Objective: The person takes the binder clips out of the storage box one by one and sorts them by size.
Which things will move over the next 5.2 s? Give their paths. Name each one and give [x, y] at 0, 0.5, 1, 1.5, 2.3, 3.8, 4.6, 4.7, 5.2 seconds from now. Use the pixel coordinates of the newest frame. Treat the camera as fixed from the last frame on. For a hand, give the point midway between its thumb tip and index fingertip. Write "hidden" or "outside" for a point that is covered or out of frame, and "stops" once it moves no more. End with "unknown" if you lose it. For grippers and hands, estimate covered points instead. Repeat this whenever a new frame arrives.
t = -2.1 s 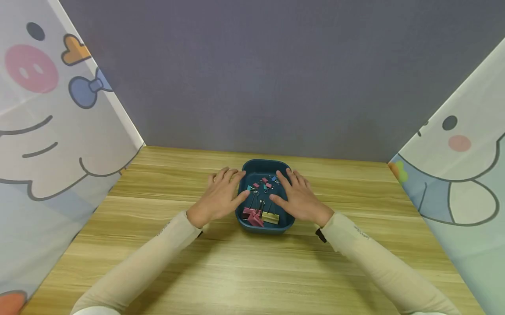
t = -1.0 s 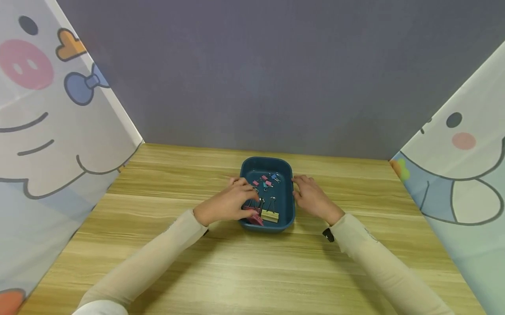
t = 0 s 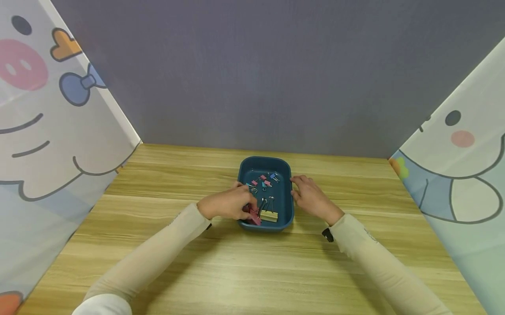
large pink binder clip: [255, 217] [256, 219] [259, 216] [257, 202] [238, 175] [222, 182] stops
left hand: [251, 220] [253, 222] [255, 214] [253, 199] [230, 171] [217, 180] [211, 190] [212, 190] [214, 187]

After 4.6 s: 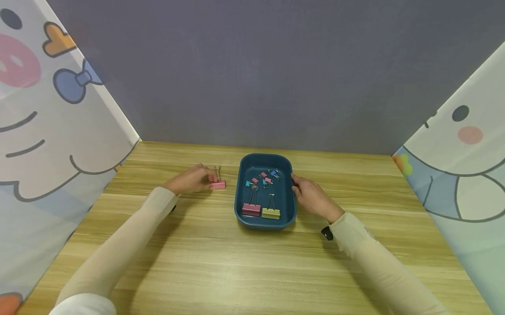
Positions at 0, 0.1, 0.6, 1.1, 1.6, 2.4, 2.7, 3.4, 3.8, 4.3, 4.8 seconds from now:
left hand: [211, 189] [212, 189] [214, 186] [215, 185] [221, 177] [246, 192] [250, 198] [254, 209] [251, 214] stops

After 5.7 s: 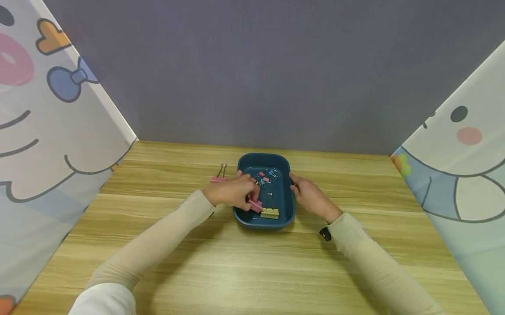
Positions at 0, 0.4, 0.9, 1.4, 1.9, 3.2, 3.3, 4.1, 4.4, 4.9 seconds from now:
large pink binder clip: [255, 206] [253, 198] [240, 190] [221, 183] [206, 177] [200, 180] stops
left hand: [249, 208] [246, 200] [232, 192] [215, 184] [199, 180] [195, 183] [195, 183] [197, 185] [197, 183] [208, 177]

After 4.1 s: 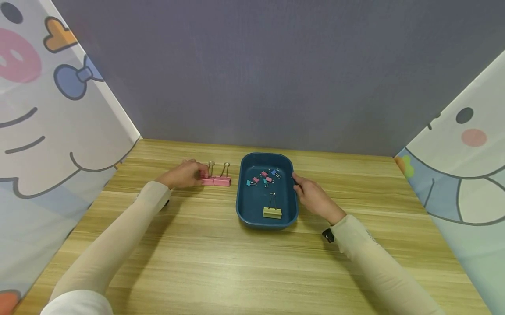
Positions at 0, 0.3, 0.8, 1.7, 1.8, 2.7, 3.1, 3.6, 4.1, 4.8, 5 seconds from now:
left hand: [201, 184] [200, 182] [211, 176] [232, 179] [235, 180] [263, 205] [266, 209] [268, 216] stops

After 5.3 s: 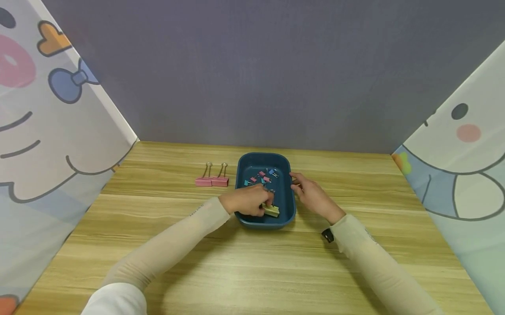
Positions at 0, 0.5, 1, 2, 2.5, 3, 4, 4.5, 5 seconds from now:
large yellow binder clip: [271, 210] [267, 200] [257, 191] [215, 175] [194, 175] [184, 180] stops
left hand: [266, 213] [261, 202] [251, 191] [206, 175] [185, 176] [175, 180] [177, 182] [178, 180] [195, 176]

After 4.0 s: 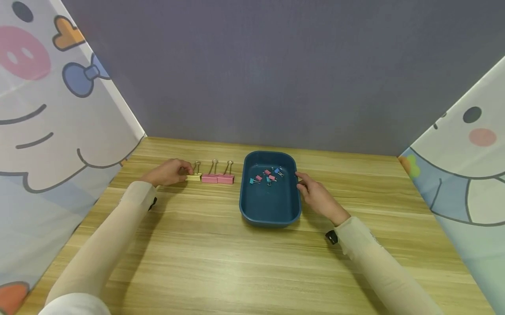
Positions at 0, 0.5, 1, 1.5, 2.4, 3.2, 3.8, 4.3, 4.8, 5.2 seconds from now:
left hand: [184, 178] [185, 176] [202, 173] [226, 173] [255, 181] [255, 183] [250, 183] [255, 184] [258, 188] [260, 190]

